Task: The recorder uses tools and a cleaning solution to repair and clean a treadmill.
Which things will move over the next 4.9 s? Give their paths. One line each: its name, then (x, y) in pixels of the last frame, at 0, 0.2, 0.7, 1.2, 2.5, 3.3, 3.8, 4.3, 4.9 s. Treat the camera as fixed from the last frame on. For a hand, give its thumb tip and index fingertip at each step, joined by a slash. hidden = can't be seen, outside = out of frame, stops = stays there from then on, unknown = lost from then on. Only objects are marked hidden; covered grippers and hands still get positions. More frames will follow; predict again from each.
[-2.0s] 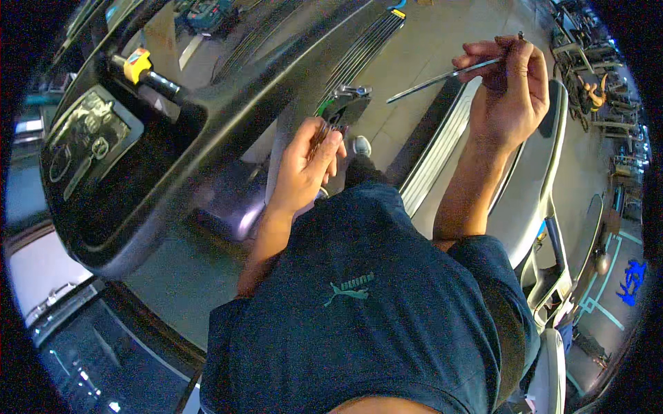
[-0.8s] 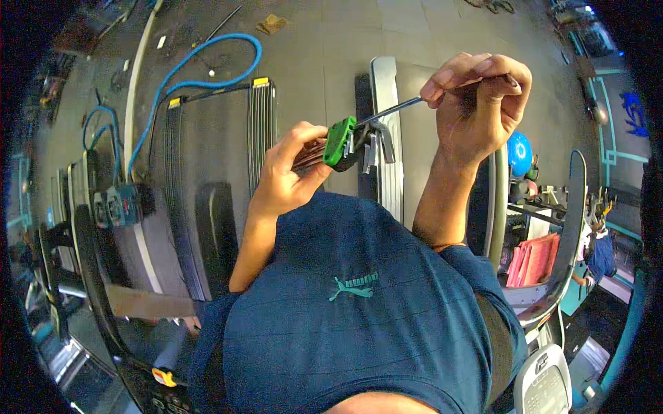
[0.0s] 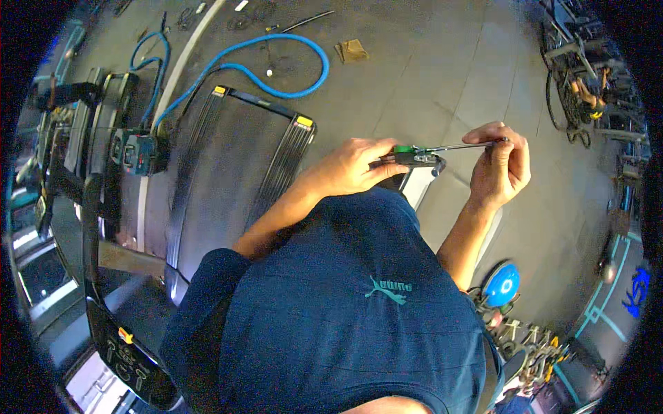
long metal hex key: (461, 146) (469, 92) hidden hidden hidden hidden hidden hidden hidden
hex key set in green and black holders: (408, 157) (424, 122) (388, 32) outside (336, 42) (336, 42) (336, 42) hidden hidden
brown cleaning cloth: (352, 51) (352, 51) (352, 51) (352, 51) (352, 51) (347, 9) outside outside (148, 21)
left hand: (399, 175)/(401, 154) (427, 129)/(426, 106) (384, 24)/(382, 13) outside (345, 50)/(339, 54) (359, 24)/(359, 33) outside outside/(186, 0) (146, 22)/(136, 34)
right hand: (507, 145)/(494, 132) (503, 82)/(490, 71) outside outside (345, 49)/(350, 47) (333, 3)/(329, 8) outside outside (145, 17)/(147, 22)

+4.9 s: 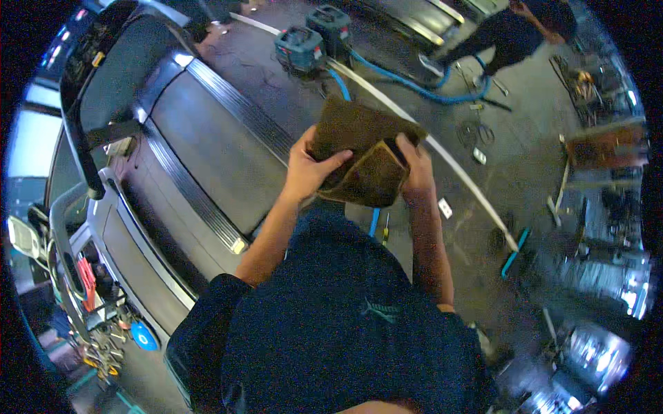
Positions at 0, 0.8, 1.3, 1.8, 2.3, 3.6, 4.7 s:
brown cleaning cloth: (365, 151) (271, 35) (255, 0) (223, 6) outside (237, 27) (186, 23)
clear spray bottle with white trigger: hidden (220, 28) (220, 28) (220, 28) (220, 28) (220, 28) (186, 32)
left hand: (348, 156)/(338, 130) (249, 30)/(244, 31) (229, 0)/(228, 3) (206, 13)/(205, 19) (195, 6)/(192, 13) (201, 26)/(201, 28) (190, 27)/(184, 32)
right hand: (401, 137)/(396, 133) (298, 31)/(286, 22) outside outside/(223, 0) outside/(208, 0) (228, 29)/(233, 25) (178, 27)/(182, 28)

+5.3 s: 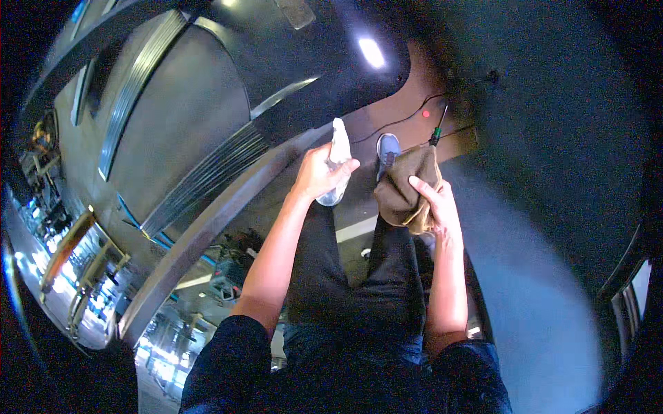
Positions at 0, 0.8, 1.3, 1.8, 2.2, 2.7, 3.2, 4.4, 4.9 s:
brown cleaning cloth: (408, 188) (426, 142) (434, 124) (369, 61) (352, 7) (354, 53) (343, 88) (344, 59) (299, 83)
clear spray bottle with white trigger: (336, 166) (358, 146) (381, 137) (272, 197) (254, 201) (253, 197) (258, 201) (256, 202) (256, 196)
left hand: (355, 164)/(345, 159) (376, 142)/(361, 133) (385, 143)/(372, 129) (279, 188)/(262, 176) (240, 212)/(225, 193) (241, 199)/(224, 181) (255, 197)/(233, 182) (253, 201)/(231, 184) (253, 195)/(234, 178)
right hand: (414, 181)/(410, 172) (432, 142)/(432, 135) (438, 125)/(441, 117) (357, 86)/(366, 61) (324, 8)/outside (336, 66)/(325, 37) (335, 110)/(314, 99) (328, 67)/(315, 51) (294, 99)/(277, 87)

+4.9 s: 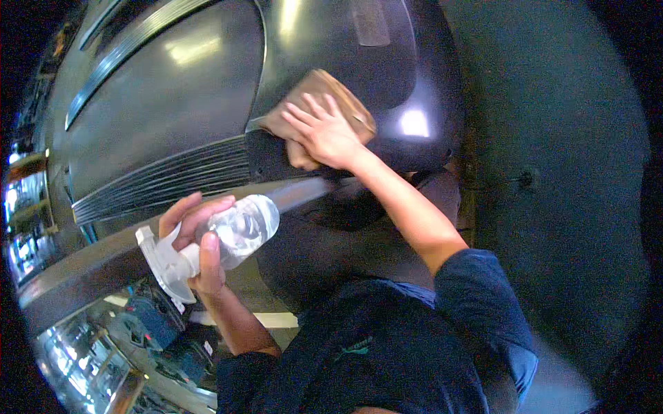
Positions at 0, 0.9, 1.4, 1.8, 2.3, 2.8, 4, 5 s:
brown cleaning cloth: (319, 117) (442, 69) (467, 155) (439, 156) (371, 244) (409, 250) (466, 145) (441, 99)
clear spray bottle with white trigger: (215, 242) (214, 232) (206, 221) (344, 241) (327, 266) (315, 294) (318, 250) (312, 270)
left hand: (213, 238)/(193, 198) (200, 221)/(190, 185) (193, 207)/(181, 176) (363, 226)/(349, 194) (351, 265)/(322, 208) (317, 292)/(319, 233) (334, 239)/(323, 193) (326, 257)/(324, 226)
right hand: (305, 133)/(292, 110) (459, 65)/(457, 57) (492, 144)/(473, 117) (439, 155)/(429, 119) (364, 290)/(388, 247) (511, 198)/(495, 195) (424, 185)/(416, 174) (419, 96)/(440, 73)

